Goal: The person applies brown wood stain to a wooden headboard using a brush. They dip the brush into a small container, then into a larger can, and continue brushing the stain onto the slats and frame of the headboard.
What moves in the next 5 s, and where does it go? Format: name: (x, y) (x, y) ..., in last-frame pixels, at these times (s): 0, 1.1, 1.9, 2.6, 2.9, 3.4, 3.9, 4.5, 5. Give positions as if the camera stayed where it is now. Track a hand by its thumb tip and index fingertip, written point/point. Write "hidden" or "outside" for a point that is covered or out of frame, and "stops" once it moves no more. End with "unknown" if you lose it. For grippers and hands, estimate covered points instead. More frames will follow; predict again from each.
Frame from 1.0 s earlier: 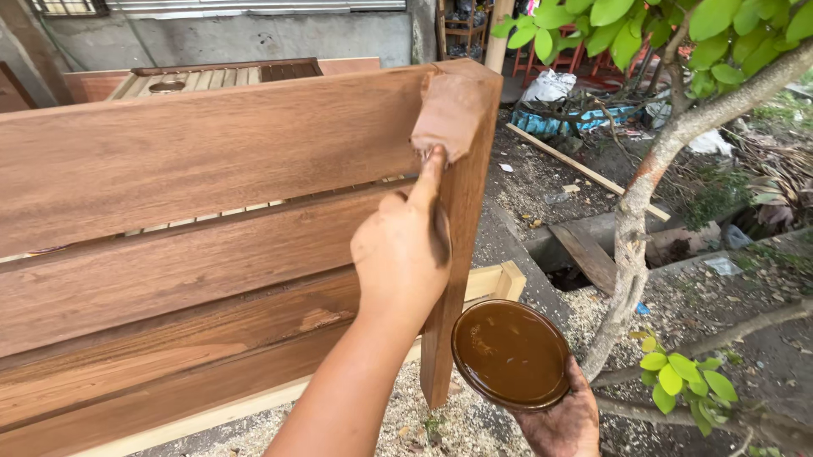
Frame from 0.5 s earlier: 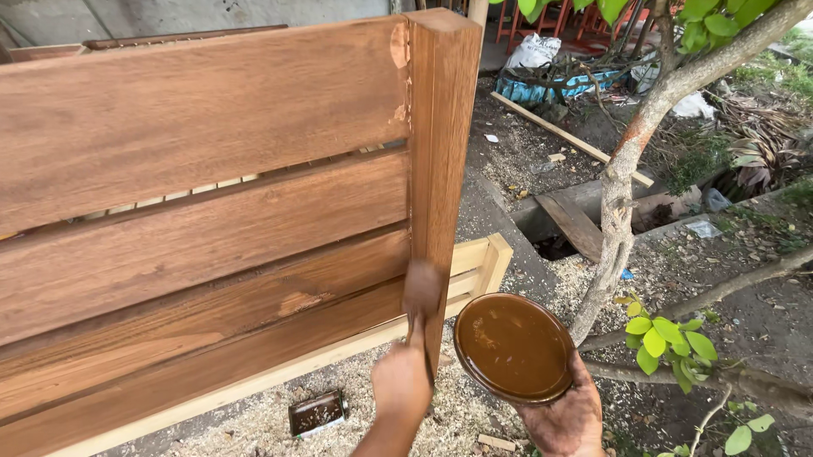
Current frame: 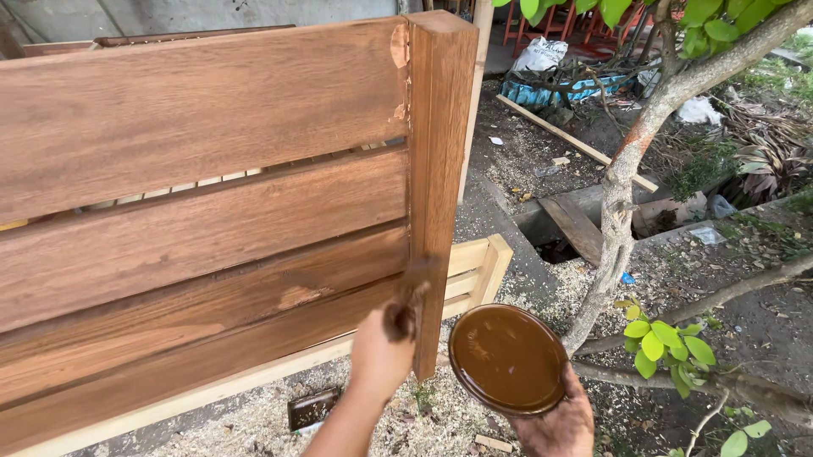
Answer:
paintbrush with orange and black handle: (406, 308) outside outside outside outside outside outside outside outside
round shallow container of brown stain: (508, 359) outside outside outside outside outside outside outside outside
left hand: (408, 320)/(409, 335) outside outside outside outside outside outside outside outside
right hand: (565, 372)/(542, 346) outside outside outside outside outside outside outside outside

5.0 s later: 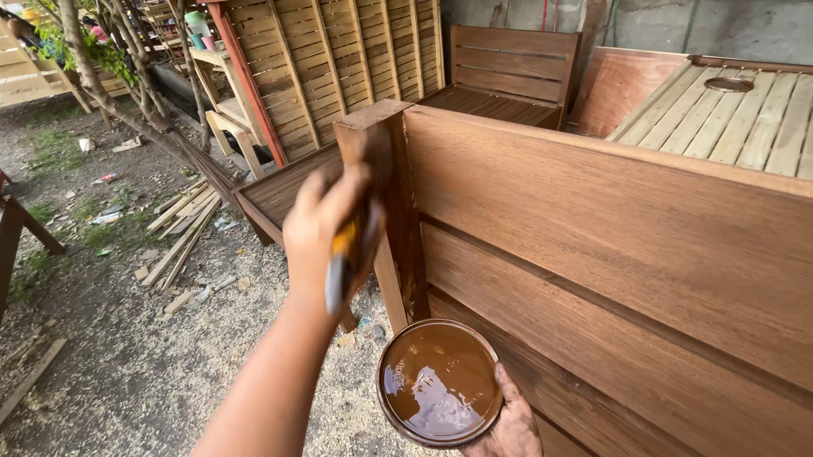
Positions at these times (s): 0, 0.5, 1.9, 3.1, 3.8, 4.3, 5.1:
paintbrush with orange and black handle: (351, 222) (355, 259) (405, 303) (373, 434) (393, 348) (413, 394) (393, 358)
round shallow container of brown stain: (440, 382) (437, 385) (458, 397) (422, 448) (444, 453) outside outside
left hand: (376, 208)/(369, 177) (374, 247)/(371, 218) (424, 311)/(420, 288) (388, 448)/(389, 422) (389, 374)/(403, 344) (417, 399)/(425, 376) (397, 357)/(404, 332)
right hand: (500, 369)/(463, 362) (497, 368)/(457, 361) (516, 371)/(486, 368) (487, 454)/(448, 428) outside/(467, 441) outside (534, 456)/(498, 449)

